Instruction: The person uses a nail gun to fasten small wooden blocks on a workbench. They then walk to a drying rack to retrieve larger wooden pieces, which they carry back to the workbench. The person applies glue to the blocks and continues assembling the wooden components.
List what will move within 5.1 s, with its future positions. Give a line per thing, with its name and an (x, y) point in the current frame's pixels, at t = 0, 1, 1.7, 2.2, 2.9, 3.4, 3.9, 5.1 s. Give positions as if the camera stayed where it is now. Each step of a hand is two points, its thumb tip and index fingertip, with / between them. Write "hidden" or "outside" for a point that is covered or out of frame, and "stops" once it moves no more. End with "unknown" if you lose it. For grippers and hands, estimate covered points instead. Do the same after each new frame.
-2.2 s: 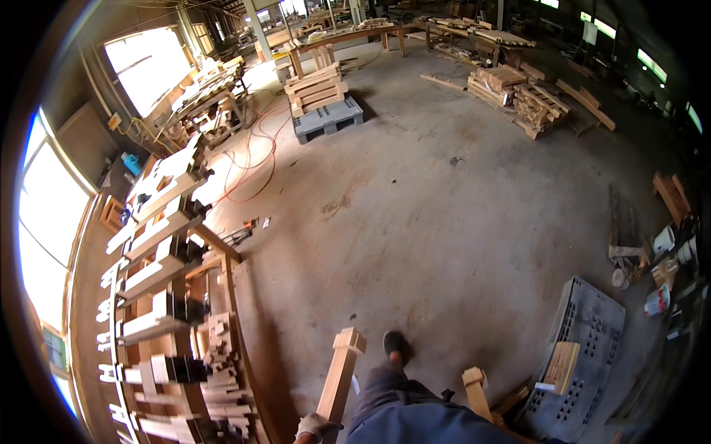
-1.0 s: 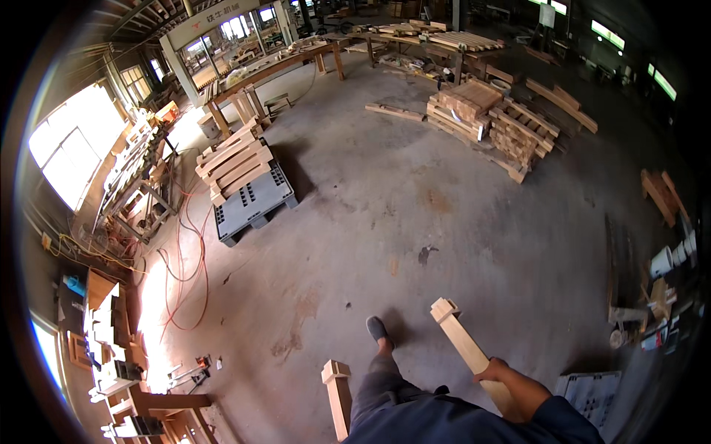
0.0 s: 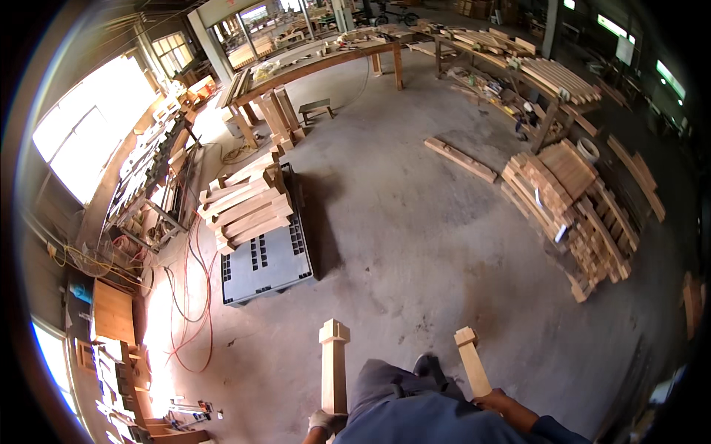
long wooden leg with block ends: (333, 386) (337, 227) (356, 192) (345, 129) (357, 102) (358, 83) (346, 67) (357, 50)
long wooden leg with block ends: (478, 380) (448, 182) (420, 87) (410, 79) (396, 41) (377, 17) (377, 25) (367, 6)
left hand: (346, 415)/(326, 416) (347, 234)/(330, 242) (362, 193)/(351, 203) (352, 121)/(341, 129) (362, 96)/(351, 101) (359, 78)/(350, 81) (356, 59)/(348, 61) (364, 42)/(364, 45)
right hand: (469, 403)/(481, 400) (462, 254)/(471, 260) (443, 150)/(457, 156) (433, 137)/(441, 142) (415, 84)/(424, 89) (401, 54)/(405, 57) (388, 55)/(394, 56) (386, 41)/(390, 45)

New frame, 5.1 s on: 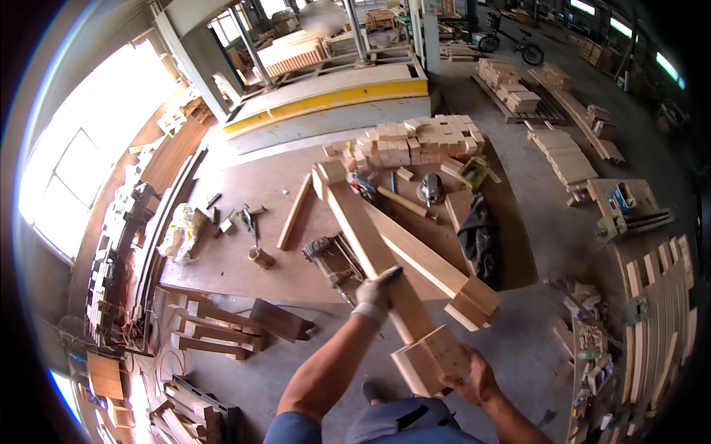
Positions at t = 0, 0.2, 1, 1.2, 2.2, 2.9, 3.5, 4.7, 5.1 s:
long wooden leg with block ends: (375, 258) (405, 257) (425, 229) (421, 227) (424, 227) (423, 227) (428, 217) stops
left hand: (397, 268)/(396, 269) (422, 257)/(421, 264) (420, 284)/(419, 290) (366, 384)/(365, 380) (328, 414)/(329, 412) (341, 416)/(341, 414) (339, 418)/(339, 416) outside outside
right hand: (439, 379)/(462, 344) (463, 378)/(503, 327) (460, 329)/(488, 280) (457, 335)/(496, 287) (483, 320)/(509, 299) (479, 316)/(500, 297) (472, 341)/(477, 340) (460, 385)/(463, 386) (417, 387)/(421, 386)

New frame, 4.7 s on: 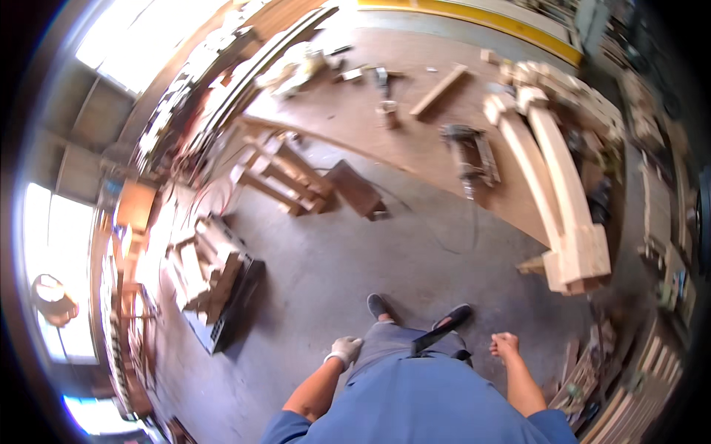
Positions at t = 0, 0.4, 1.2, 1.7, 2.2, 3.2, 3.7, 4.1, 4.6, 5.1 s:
long wooden leg with block ends: (283, 182) (283, 182) (283, 182) (283, 182) (284, 186) (272, 195) (295, 168) (322, 158) stops
left hand: (359, 342)/(357, 344) (335, 334)/(337, 335) (313, 313)/(317, 314) (285, 226)/(289, 229) (279, 173)/(262, 183) (264, 198)/(250, 189) (277, 180)/(284, 155) (304, 161)/(320, 142) (304, 165)/(305, 127) (317, 160)/(298, 145)
right hand: (491, 335)/(492, 338) (460, 315)/(464, 317) (371, 185)/(373, 173) (360, 165)/(365, 133) (361, 173)/(370, 135) (354, 176)/(356, 138) (360, 172)/(356, 143) (365, 184)/(365, 154) stops

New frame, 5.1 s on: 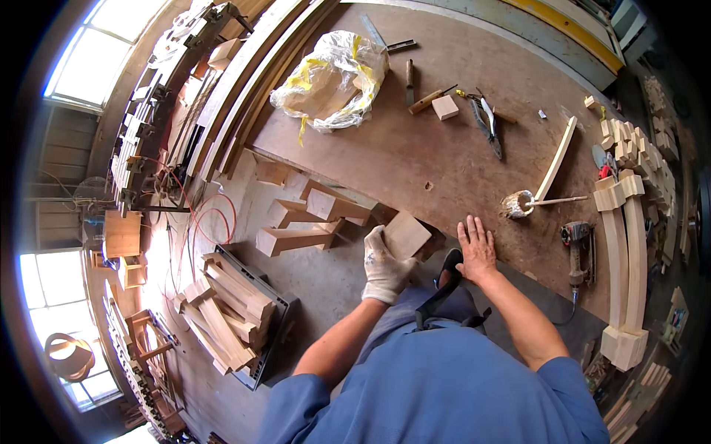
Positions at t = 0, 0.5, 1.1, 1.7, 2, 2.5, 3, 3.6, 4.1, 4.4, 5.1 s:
small wooden block: (446, 108) (446, 108) (446, 108) (444, 119) (434, 181) (451, 272) (446, 278) (519, 244) (504, 233) (499, 228) (500, 217)
left hand: (415, 252)/(381, 226) (420, 253)/(378, 213) (425, 248)/(391, 214) (415, 248)/(388, 214) (420, 242)/(385, 211) (426, 240)/(386, 205) (454, 271)/(439, 241) (498, 257)/(492, 227) (490, 240)/(491, 225) (491, 239)/(486, 223) (478, 219)/(483, 220)
right hand: (458, 268)/(461, 224) (456, 195)/(465, 167) (439, 132)/(453, 105) (444, 131)/(456, 118) (441, 193)/(450, 170) (463, 276)/(473, 250) (457, 283)/(463, 256) (508, 261)/(522, 232) (507, 250)/(518, 233) (541, 199)/(543, 196) (544, 209)/(544, 209)

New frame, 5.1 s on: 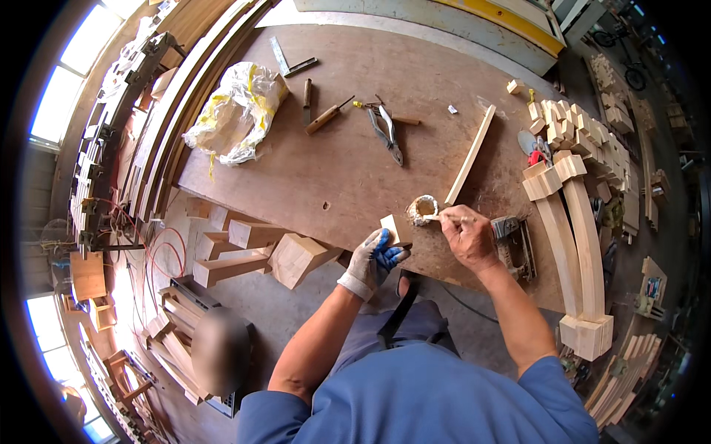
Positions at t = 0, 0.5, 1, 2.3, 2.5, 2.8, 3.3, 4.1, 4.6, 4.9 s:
thin wooden glue stick: (453, 218) (471, 213) (477, 218) (469, 238) (455, 259) (449, 252) (445, 258) (448, 267) (460, 269) (474, 222)
left hand: (381, 232)/(389, 232) (385, 223)/(399, 221) (383, 219)/(402, 220) (380, 217)/(405, 216) (376, 215)/(401, 215) (378, 215)/(402, 216) (376, 217)/(400, 217) (377, 220)/(400, 221) (373, 220)/(397, 221) (360, 229)/(387, 225)
right hand: (447, 213)/(449, 214) (475, 204)/(471, 210) (499, 208)/(488, 211) (483, 236)/(474, 233) (471, 256)/(464, 250) (468, 251)/(459, 246) (466, 255)/(458, 252) (467, 261)/(459, 256) (480, 258)/(469, 254) (482, 213)/(477, 213)

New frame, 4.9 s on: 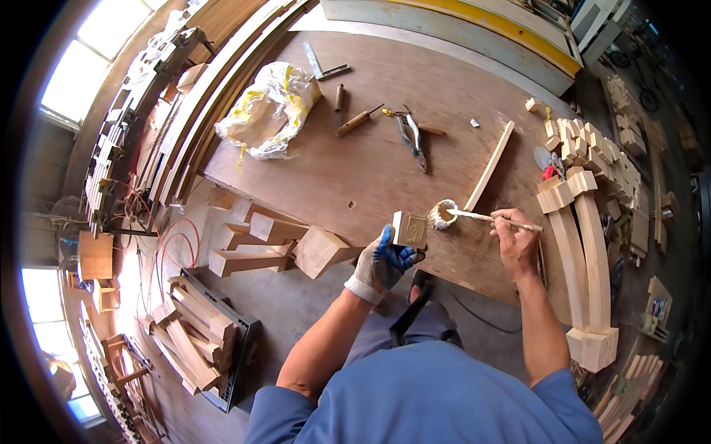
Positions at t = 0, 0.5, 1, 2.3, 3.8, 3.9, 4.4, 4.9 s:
small wooden block: (410, 230) (287, 257) (298, 256) (318, 263) (311, 281) (308, 265) (315, 257) (316, 256)
thin wooden glue stick: (494, 219) (477, 211) stops
left hand: (385, 226)/(410, 225) (295, 275)/(271, 242) (299, 274)/(294, 239) (316, 257)/(306, 256) (304, 293)/(319, 259) (302, 278)/(317, 249) (308, 264)/(327, 242) (308, 262)/(329, 243)
right hand: (500, 218)/(494, 218) (468, 217)/(469, 215) (450, 276)/(457, 264) (339, 289)/(350, 263) (330, 300)/(339, 271) (356, 289)/(367, 262) (414, 282)/(429, 252) (416, 282)/(428, 252)

